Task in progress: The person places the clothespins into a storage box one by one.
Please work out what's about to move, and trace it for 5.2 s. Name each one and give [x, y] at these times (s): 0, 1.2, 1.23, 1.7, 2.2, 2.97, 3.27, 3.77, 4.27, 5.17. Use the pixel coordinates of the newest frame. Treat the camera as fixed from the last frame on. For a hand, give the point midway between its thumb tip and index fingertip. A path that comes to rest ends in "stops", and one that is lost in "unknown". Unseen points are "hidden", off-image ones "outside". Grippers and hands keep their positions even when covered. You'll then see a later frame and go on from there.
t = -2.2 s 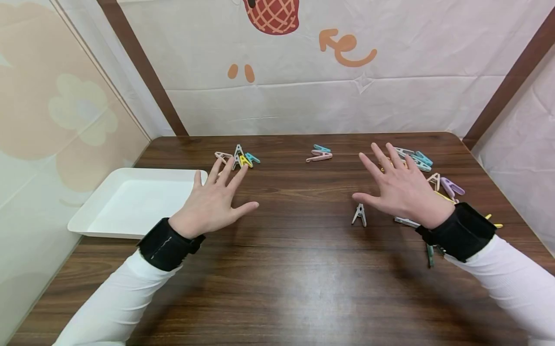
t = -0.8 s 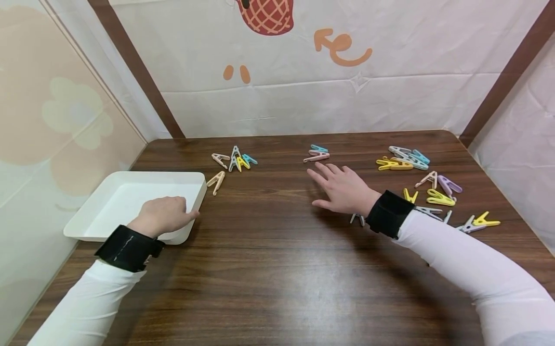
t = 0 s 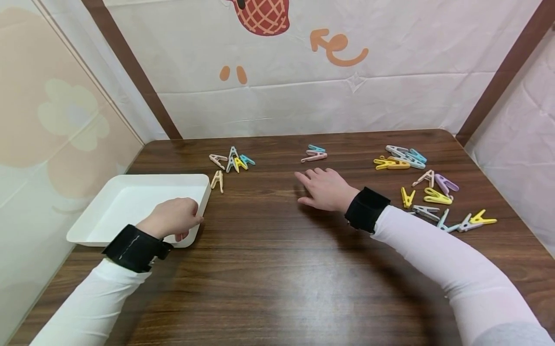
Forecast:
white plastic tray: [140, 209] [180, 208] [181, 207] [190, 208] [199, 209] [225, 210] [234, 211] [248, 209] [264, 207] [299, 204]
left hand: [187, 223] [227, 227] [228, 227] [238, 229] [230, 216] [171, 196] [173, 203] [186, 205] [202, 202] [232, 199]
right hand: [285, 186] [254, 187] [252, 188] [243, 199] [252, 199] [275, 196] [283, 194] [294, 193] [310, 192] [341, 188]

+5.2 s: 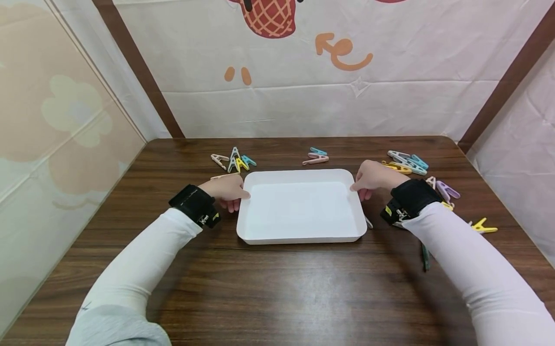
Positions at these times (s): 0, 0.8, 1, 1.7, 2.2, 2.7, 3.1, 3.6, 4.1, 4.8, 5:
white plastic tray: [301, 206] [322, 204] stops
gray clothespin: [369, 223] [369, 223] [369, 223] [369, 223] [369, 223] [384, 215] [385, 211] [384, 209] [386, 207] [381, 164] [365, 160]
left hand: [233, 200] [252, 195] stops
right hand: [343, 192] [361, 191] [363, 191] [372, 190] [372, 213] [376, 215] [375, 208] [378, 215] [379, 214] [371, 173] [356, 168]

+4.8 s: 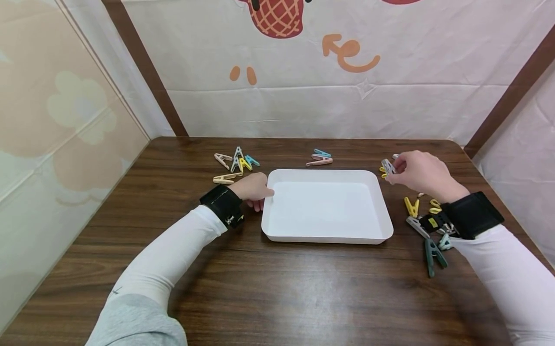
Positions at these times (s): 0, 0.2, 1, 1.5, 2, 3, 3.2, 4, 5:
gray clothespin: [388, 167] [372, 162] [354, 186] stops
yellow clothespin: [384, 176] [384, 176] [384, 176] [384, 176] [384, 176] [384, 176] [384, 176] hidden [367, 152]
right hand: [377, 176] [362, 170] [347, 189] [348, 190] [348, 184] [380, 162] [376, 168] [368, 173] [352, 158]

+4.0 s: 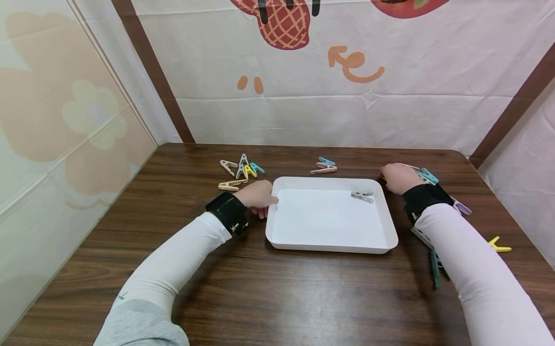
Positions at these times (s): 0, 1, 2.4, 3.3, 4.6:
yellow clothespin: hidden [372, 161] hidden [359, 200] [364, 203]
right hand: [373, 181] [357, 166] [343, 206] [342, 201] [387, 177]

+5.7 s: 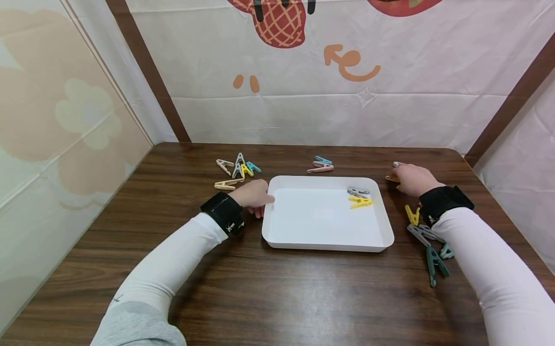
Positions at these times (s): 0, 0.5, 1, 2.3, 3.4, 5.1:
orange clothespin: [394, 179] [394, 177] [391, 163] [356, 205] stops
right hand: [385, 182] [382, 182] [375, 169] [342, 213] [366, 178] [405, 184]

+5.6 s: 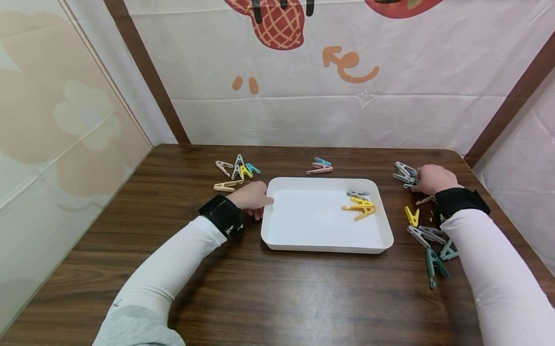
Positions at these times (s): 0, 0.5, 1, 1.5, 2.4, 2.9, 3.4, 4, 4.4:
mint green clothespin: [410, 183] [412, 175] [381, 169] [355, 206] [359, 227] [359, 222] [360, 222] stops
right hand: [403, 189] [402, 176] [368, 171] [340, 210] [349, 228] [346, 225] [344, 221] [381, 165] [388, 173]

